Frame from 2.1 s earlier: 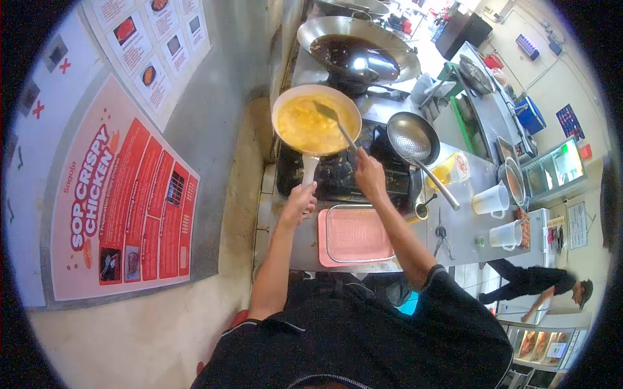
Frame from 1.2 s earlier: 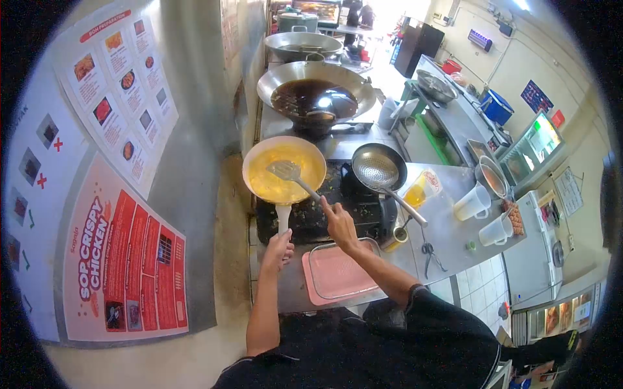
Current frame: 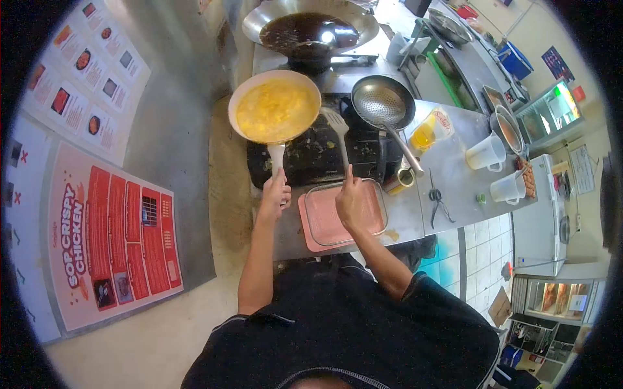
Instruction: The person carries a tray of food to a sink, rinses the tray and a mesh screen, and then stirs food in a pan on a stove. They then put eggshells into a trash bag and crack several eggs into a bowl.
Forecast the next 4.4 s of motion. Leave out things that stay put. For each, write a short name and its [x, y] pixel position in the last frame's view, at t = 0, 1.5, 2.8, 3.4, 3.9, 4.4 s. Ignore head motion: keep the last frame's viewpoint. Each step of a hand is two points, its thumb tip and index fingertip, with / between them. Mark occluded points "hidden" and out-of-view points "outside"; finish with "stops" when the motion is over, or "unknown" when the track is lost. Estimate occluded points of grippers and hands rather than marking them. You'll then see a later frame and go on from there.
frying pan with omelette: [274, 107] [312, 108] stops
slotted spatula: [343, 144] [401, 185] hidden hidden hidden hidden
black trash bag: [414, 253] [414, 253] [422, 243] [405, 241] [404, 248] [395, 250]
left hand: [282, 168]/[283, 181] [397, 289]/[392, 285] [440, 233]/[435, 224] [415, 257]/[411, 254] [398, 255]/[394, 253] [392, 259]/[387, 256]
right hand: [346, 185]/[351, 163] [421, 331]/[420, 331] [439, 334]/[434, 338] [434, 250]/[434, 248] [444, 260]/[445, 257] [435, 271]/[435, 267]

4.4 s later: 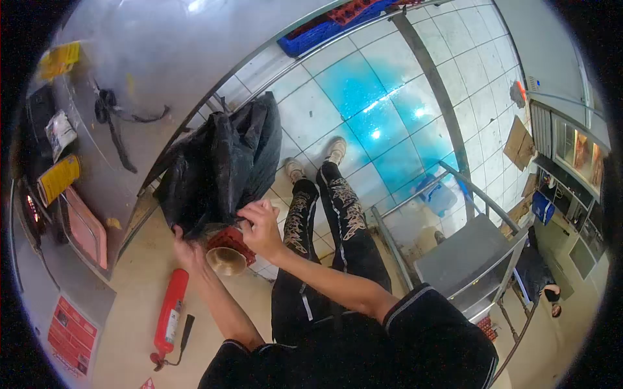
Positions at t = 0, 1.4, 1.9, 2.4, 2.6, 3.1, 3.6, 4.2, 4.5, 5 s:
black trash bag: [219, 167] [233, 153] stops
eggshell piece: hidden [261, 97] [259, 96] [319, 139] [241, 149] [240, 223] hidden hidden hidden hidden
left hand: [174, 225]/[175, 216] [272, 108]/[268, 107] [261, 95]/[256, 96] [322, 140]/[316, 135] [251, 147]/[237, 142] [247, 214]/[240, 212] [279, 237]/[281, 239] unknown
right hand: [246, 221]/[241, 214] [371, 172]/[378, 169] [380, 165]/[385, 167] [368, 191]/[373, 191] [360, 199]/[366, 197] [430, 229]/[434, 227] [470, 166]/[472, 162] [489, 121]/[488, 127] [536, 34]/[538, 36] unknown

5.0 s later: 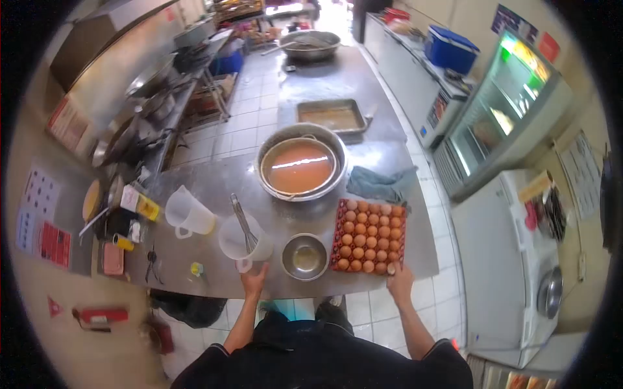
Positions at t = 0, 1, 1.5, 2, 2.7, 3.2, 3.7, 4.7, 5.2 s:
eggshell piece: [391, 269] [358, 262] [216, 308] [163, 309] [163, 309] [174, 307] hidden hidden hidden
left hand: [266, 265]/[244, 258] [272, 300]/[269, 299] [234, 350]/[236, 352] [298, 368]/[304, 367] [199, 318]/[197, 322] [185, 300]/[179, 308] [180, 292]/[178, 291] [246, 326]/[248, 334] [286, 321]/[282, 313]
right hand: [392, 276]/[395, 263] [344, 273]/[352, 258] [194, 322]/[196, 315] [187, 329]/[185, 315] [195, 318]/[194, 315] [201, 296]/[199, 286] [200, 295]/[198, 286] [207, 299]/[205, 286] [367, 259]/[369, 251]

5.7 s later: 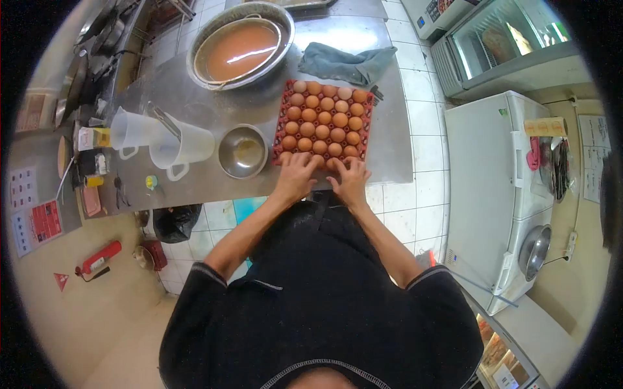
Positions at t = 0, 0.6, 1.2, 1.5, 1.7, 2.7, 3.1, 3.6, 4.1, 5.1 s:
brown egg: [317, 160] [294, 156] [220, 159] [216, 158] [218, 155] [238, 150] [235, 153] [237, 147] [209, 169] hidden
brown egg: [333, 163] [320, 160] [213, 157] [209, 158] [214, 155] [240, 154] [250, 154] hidden hidden hidden
left hand: [315, 175]/[316, 160] [299, 159]/[288, 150] [210, 155]/[222, 152] [209, 154]/[220, 154] [211, 151]/[223, 151] [238, 156]/[236, 145] [236, 157]/[236, 146] [233, 158]/[230, 144] [212, 178]/[202, 165] [185, 224]/[188, 223]
right hand: [333, 178]/[337, 162] [317, 166]/[327, 155] [215, 167]/[214, 150] [211, 166]/[211, 150] [217, 162]/[218, 147] [239, 156]/[244, 144] [236, 157]/[241, 145] [244, 149]/[240, 138] [212, 179]/[210, 164] [196, 235]/[198, 229]

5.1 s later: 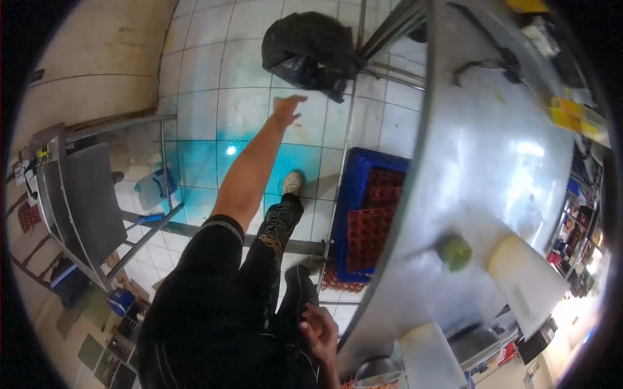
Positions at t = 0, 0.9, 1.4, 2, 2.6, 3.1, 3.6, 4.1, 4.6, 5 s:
black trash bag: [310, 53] [303, 57] [303, 47] [312, 50] [319, 61] [321, 43] [327, 47] [321, 46] [310, 68] [318, 76]
left hand: [302, 100]/[301, 96] [300, 81]/[298, 83] [294, 78]/[291, 82] [299, 100]/[298, 106] [269, 58]/[260, 54] [252, 27]/[253, 29] [321, 36]/[332, 19] [320, 92]/[333, 71] [296, 121]/[304, 114] [313, 155]/[317, 126]
right hand: [299, 323]/[307, 307] [287, 247]/[290, 238] [351, 86]/[342, 97] [365, 58]/[369, 58] [381, 68]/[383, 66] [406, 48]/[405, 50] [402, 74]/[402, 77] [365, 135]/[375, 136] [366, 65]/[366, 69] [393, 73]/[389, 75]

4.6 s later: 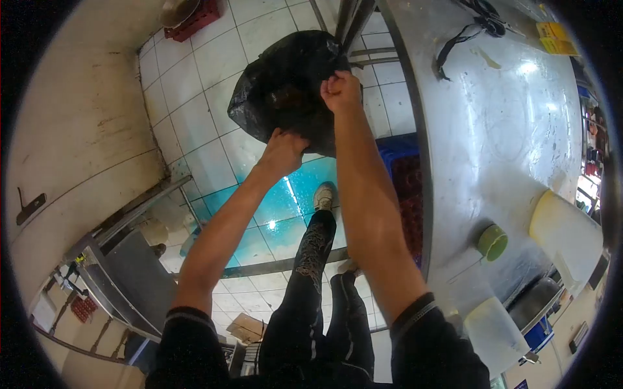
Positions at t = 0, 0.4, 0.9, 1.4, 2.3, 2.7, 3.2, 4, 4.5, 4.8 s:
black trash bag: [290, 92] [301, 97] [298, 112] stops
brown egg: hidden [359, 80] [412, 308] outside outside outside outside outside stops
brown egg: hidden hidden hidden outside outside outside [458, 388] stops
left hand: [299, 157]/[304, 146] [328, 180]/[322, 150] [339, 301]/[340, 286] outside outside outside/[462, 388] [462, 387]/[462, 381] outside/[460, 383] stops
right hand: [341, 70]/[343, 75] [370, 69]/[367, 72] [338, 353]/[333, 345] outside outside outside outside outside/[459, 385] [452, 388]/[461, 382] [450, 388]/[460, 382]

